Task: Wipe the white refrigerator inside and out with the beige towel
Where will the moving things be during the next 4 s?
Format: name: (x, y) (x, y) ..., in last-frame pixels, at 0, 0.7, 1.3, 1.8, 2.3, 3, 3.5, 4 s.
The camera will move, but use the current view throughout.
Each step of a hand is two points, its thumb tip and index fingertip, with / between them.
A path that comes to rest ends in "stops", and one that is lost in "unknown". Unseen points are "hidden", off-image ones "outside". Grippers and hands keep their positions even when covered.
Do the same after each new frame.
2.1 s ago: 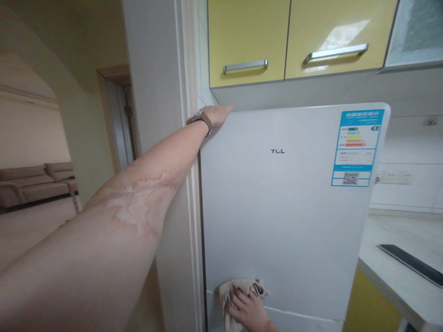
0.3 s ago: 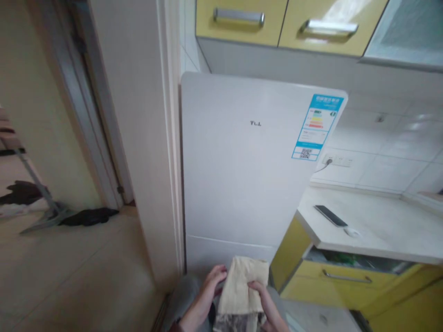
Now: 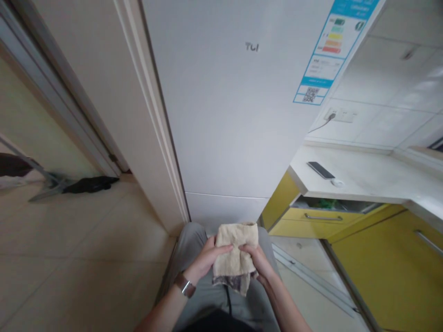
beige and brown patterned towel: (235, 255) (242, 265) (246, 264) (264, 255) (251, 231) (238, 244) (233, 234) (237, 235)
left hand: (236, 246)/(233, 236) (238, 259)/(232, 237) (229, 248)/(233, 245) (234, 248)/(222, 221) (241, 221)/(242, 220) (243, 235)/(240, 217) (231, 231)/(242, 203) (204, 225)/(216, 208)
right hand: (241, 247)/(237, 236) (269, 263)/(275, 244) (277, 250)/(270, 245) (268, 218)/(273, 202) (285, 196)/(279, 193) (251, 223)/(254, 223) (243, 224)/(244, 224) (285, 194)/(289, 197)

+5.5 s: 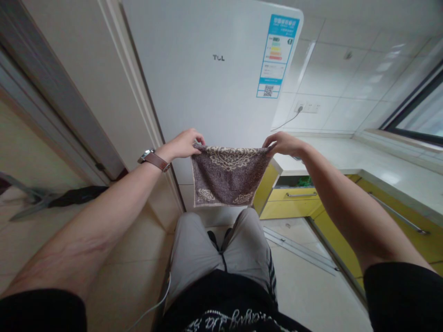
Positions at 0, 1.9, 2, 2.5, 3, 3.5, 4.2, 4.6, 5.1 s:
beige and brown patterned towel: (228, 175) (228, 208) (230, 194) (239, 176) (242, 170) (247, 178) (236, 167) (235, 167) (249, 186)
left hand: (201, 153)/(203, 147) (205, 190)/(207, 186) (204, 174)/(202, 167) (209, 161)/(208, 149) (234, 157)/(238, 149) (219, 166)/(221, 164) (209, 156)/(202, 157) (204, 163)/(204, 156) (246, 169)/(252, 164)
right hand: (266, 156)/(264, 149) (263, 186)/(259, 188) (262, 186)/(259, 184) (268, 161)/(269, 148) unknown

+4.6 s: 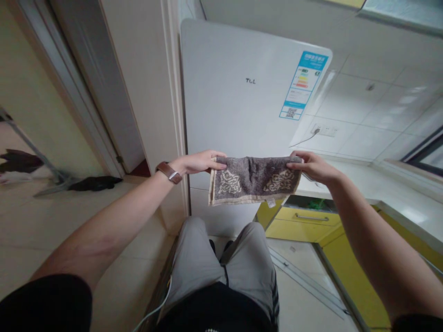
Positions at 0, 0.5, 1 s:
beige and brown patterned towel: (254, 180) (271, 200) (256, 195)
left hand: (226, 171)/(226, 165) (270, 183)/(277, 179) (264, 173)/(263, 171)
right hand: (287, 169)/(293, 167) (273, 172)/(275, 169) (269, 169)/(268, 163)

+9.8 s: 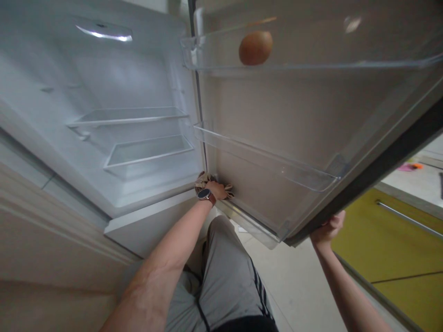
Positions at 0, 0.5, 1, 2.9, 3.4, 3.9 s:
beige and brown patterned towel: hidden (270, 226) (268, 228) hidden (250, 240) (198, 197)

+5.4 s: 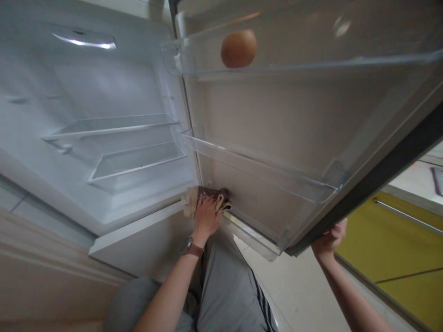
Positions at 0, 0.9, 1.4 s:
beige and brown patterned towel: (208, 201) (268, 230) hidden
white refrigerator door: (277, 125) (261, 119) (259, 118)
left hand: (222, 207)/(221, 201) (276, 231)/(267, 237) unknown
right hand: (338, 226)/(330, 226) (337, 224)/(323, 214) (336, 224)/(323, 213)

